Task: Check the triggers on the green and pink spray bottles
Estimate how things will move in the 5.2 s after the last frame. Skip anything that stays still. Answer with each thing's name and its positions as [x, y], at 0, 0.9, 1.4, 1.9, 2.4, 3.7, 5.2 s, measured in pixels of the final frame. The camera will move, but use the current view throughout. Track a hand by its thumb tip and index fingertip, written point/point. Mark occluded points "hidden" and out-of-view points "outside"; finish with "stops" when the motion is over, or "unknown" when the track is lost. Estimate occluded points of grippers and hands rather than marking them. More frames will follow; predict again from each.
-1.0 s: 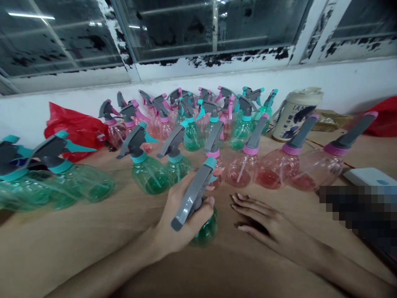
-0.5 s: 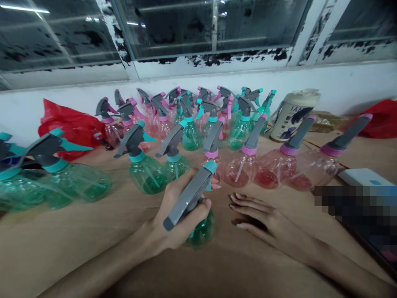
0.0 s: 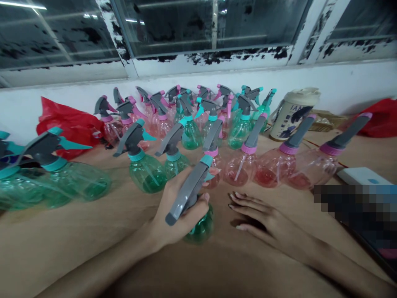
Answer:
left hand: [205, 195]/[209, 186] [208, 196]/[212, 183] [208, 193]/[211, 193] [205, 192]/[210, 178] [204, 193]/[212, 173] [201, 193]/[207, 186] [213, 198]/[214, 181]
right hand: [242, 229]/[230, 209] [245, 223]/[236, 203] stops

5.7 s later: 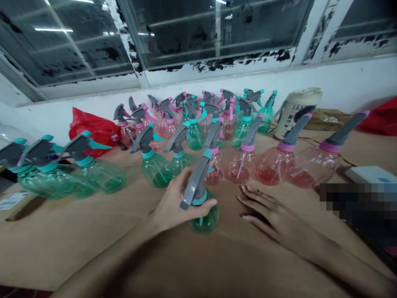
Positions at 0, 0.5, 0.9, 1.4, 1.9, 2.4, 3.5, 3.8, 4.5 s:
green spray bottle with grey and teal trigger: [200, 201] [191, 204] [145, 212] [118, 193] [125, 172] [125, 171] [123, 166] stops
green spray bottle with grey and teal trigger: [153, 161] [153, 161] [153, 161] [153, 161] [152, 167] [153, 170] [181, 237] [195, 221] [201, 199]
left hand: [212, 202]/[205, 166] [197, 205]/[192, 182] [143, 218]/[141, 197] [116, 190]/[110, 184] [125, 170]/[117, 162] [125, 168]/[117, 157] [193, 217]/[196, 191] [204, 201]/[212, 189] [212, 187]/[220, 175]
right hand: [248, 221]/[238, 199] [248, 219]/[239, 200] [216, 208]/[212, 198] [151, 185]/[156, 168] [142, 174]/[157, 150] [140, 177]/[160, 156] [166, 270]/[187, 219] [223, 231]/[217, 202] [232, 212]/[221, 201]

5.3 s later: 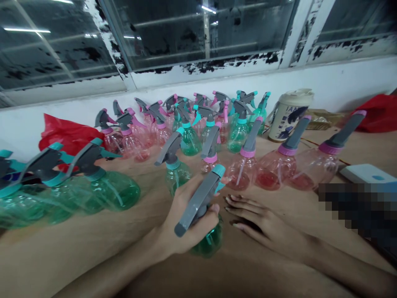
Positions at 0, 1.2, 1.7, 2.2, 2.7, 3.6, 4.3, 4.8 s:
left hand: [214, 206]/[215, 204] [215, 208]/[222, 194] [214, 209]/[218, 197] unknown

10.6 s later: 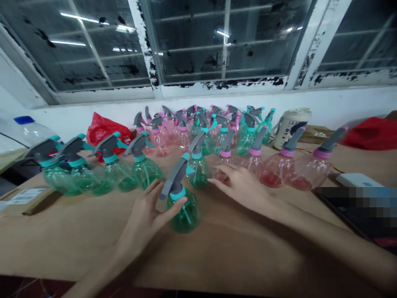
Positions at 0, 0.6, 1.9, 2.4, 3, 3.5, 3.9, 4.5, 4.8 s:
green spray bottle with grey and teal trigger: [181, 201] [170, 173] [170, 164] stops
green spray bottle with grey and teal trigger: [197, 162] [197, 164] [216, 190] [220, 216] [224, 202] [226, 196] [229, 189] stops
left hand: [184, 198]/[179, 189] [171, 169]/[168, 161] [180, 189]/[168, 164] [243, 206]/[234, 173] [230, 187]/[240, 175] unknown
right hand: [213, 179]/[211, 169] [192, 172]/[201, 157] [213, 205]/[222, 181] [216, 245]/[219, 205] [252, 220]/[244, 200] [249, 218]/[240, 195] [249, 214]/[239, 196] stops

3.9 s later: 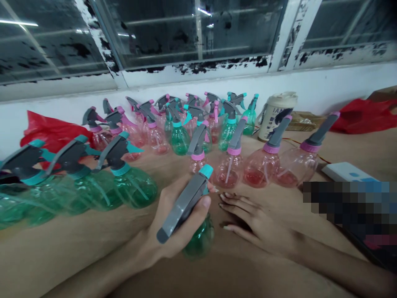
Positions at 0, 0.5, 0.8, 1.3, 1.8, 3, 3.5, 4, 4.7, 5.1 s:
left hand: [205, 199]/[212, 192] [208, 201]/[213, 197] [210, 204]/[209, 199] [206, 202]/[212, 199] [207, 201]/[210, 201] [203, 205]/[215, 192] [203, 208]/[212, 193] [205, 202]/[209, 193] [210, 208]/[212, 187] [212, 209]/[218, 183]

